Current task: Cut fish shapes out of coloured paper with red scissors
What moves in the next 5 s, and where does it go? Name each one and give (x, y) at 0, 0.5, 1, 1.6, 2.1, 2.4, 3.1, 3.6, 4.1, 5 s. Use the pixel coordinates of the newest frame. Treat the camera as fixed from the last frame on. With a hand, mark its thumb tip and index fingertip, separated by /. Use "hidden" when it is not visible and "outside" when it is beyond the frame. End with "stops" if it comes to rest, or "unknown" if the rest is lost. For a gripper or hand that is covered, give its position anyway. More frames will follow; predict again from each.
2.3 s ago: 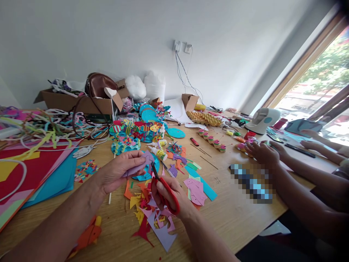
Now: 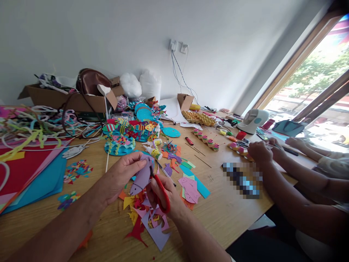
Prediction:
purple paper fish: (141, 178) (141, 178) (138, 178) (137, 180) (131, 181) (126, 182) (125, 179) (140, 158) (132, 159) (134, 160)
left hand: (150, 160)/(150, 165) (150, 161)/(151, 166) (150, 159)/(149, 165) (151, 162)/(148, 167) (149, 164)/(144, 169) (144, 166)/(142, 167) (139, 162)/(139, 169) (155, 162)/(152, 166) (149, 158)/(144, 161) (150, 162)/(146, 165)
right hand: (151, 177)/(152, 195) (150, 177)/(151, 197) (149, 178)/(151, 197) (149, 179)/(152, 197) (146, 181)/(153, 201) (144, 183)/(152, 199) (144, 183)/(154, 200) (153, 170)/(153, 187) (143, 177)/(150, 193) (146, 175)/(151, 193)

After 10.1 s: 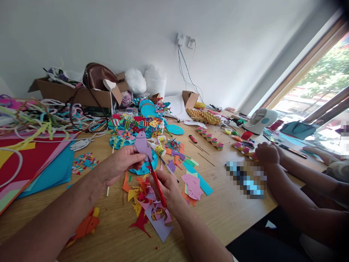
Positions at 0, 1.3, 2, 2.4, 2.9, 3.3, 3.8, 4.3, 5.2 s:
purple paper fish: (142, 146) (143, 146) (146, 151) (144, 150) (145, 150) (143, 152) stops

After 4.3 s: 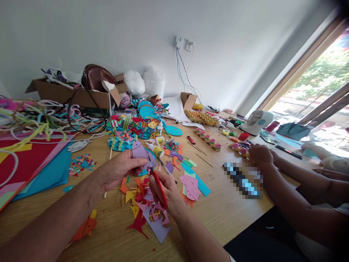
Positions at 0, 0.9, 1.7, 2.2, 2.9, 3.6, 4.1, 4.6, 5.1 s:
purple paper fish: (140, 154) (140, 153) (139, 153) (139, 154) (143, 159) (152, 163) stops
left hand: (151, 161)/(145, 164) (150, 159)/(145, 162) (150, 159)/(144, 163) (149, 159)/(143, 164) (146, 153)/(138, 154) (153, 161)/(150, 157) (155, 164)/(149, 166) (153, 161)/(147, 166) (155, 160)/(148, 162)
right hand: (146, 175)/(154, 189) (146, 173)/(154, 189) (145, 176)/(154, 188) (145, 177)/(153, 188) (144, 175)/(152, 190) (151, 169)/(153, 187) (151, 172)/(151, 190) stops

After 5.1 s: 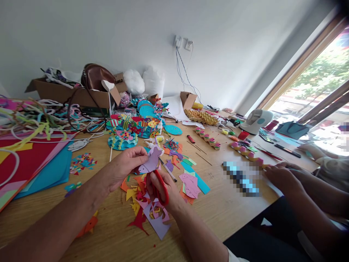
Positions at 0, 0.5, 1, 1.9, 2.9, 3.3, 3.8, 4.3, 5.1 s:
red-handled scissors: (159, 180) (159, 180) (159, 180) (159, 181) (171, 160) (152, 159) (160, 155) (163, 156) (155, 173)
purple paper fish: (151, 162) (151, 163) (152, 163) (150, 165) (139, 169) (137, 170) (140, 151) stops
left hand: (155, 158)/(148, 161) (155, 158)/(148, 163) (154, 158)/(149, 162) (152, 160)/(146, 163) (144, 164)/(138, 167) (146, 161)/(144, 165) (150, 152)/(147, 155) (150, 152)/(147, 154) (148, 147)/(144, 148)
right hand: (149, 172)/(151, 190) (150, 172)/(151, 190) (151, 171)/(151, 190) (150, 173)/(153, 194) (158, 162)/(161, 165) (138, 173)/(148, 163) (145, 160)/(153, 158) (150, 159)/(155, 158) (144, 164)/(149, 179)

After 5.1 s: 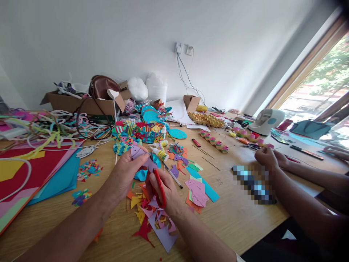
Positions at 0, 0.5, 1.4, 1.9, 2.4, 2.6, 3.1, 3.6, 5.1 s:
red-handled scissors: (158, 180) (158, 180) (158, 181) (157, 181) (156, 181) (160, 177) (164, 169) (165, 168) (176, 162)
purple paper fish: (141, 156) (142, 156) (141, 156) (140, 156) (138, 156) (139, 155) (144, 160) (144, 163) (74, 235)
left hand: (151, 154)/(147, 154) (153, 154)/(148, 156) (152, 154)/(147, 156) (150, 156)/(146, 156) (149, 155)/(144, 156) (150, 155)/(145, 156) (155, 162)/(148, 162) (149, 155)/(144, 159) (93, 219)/(94, 229)
right hand: (147, 171)/(153, 186) (148, 170)/(151, 186) (149, 170)/(152, 187) (148, 172)/(153, 189) (146, 173)/(153, 189) (152, 169)/(153, 186) (149, 175)/(154, 171) (152, 174)/(156, 171) (164, 165)/(168, 165)

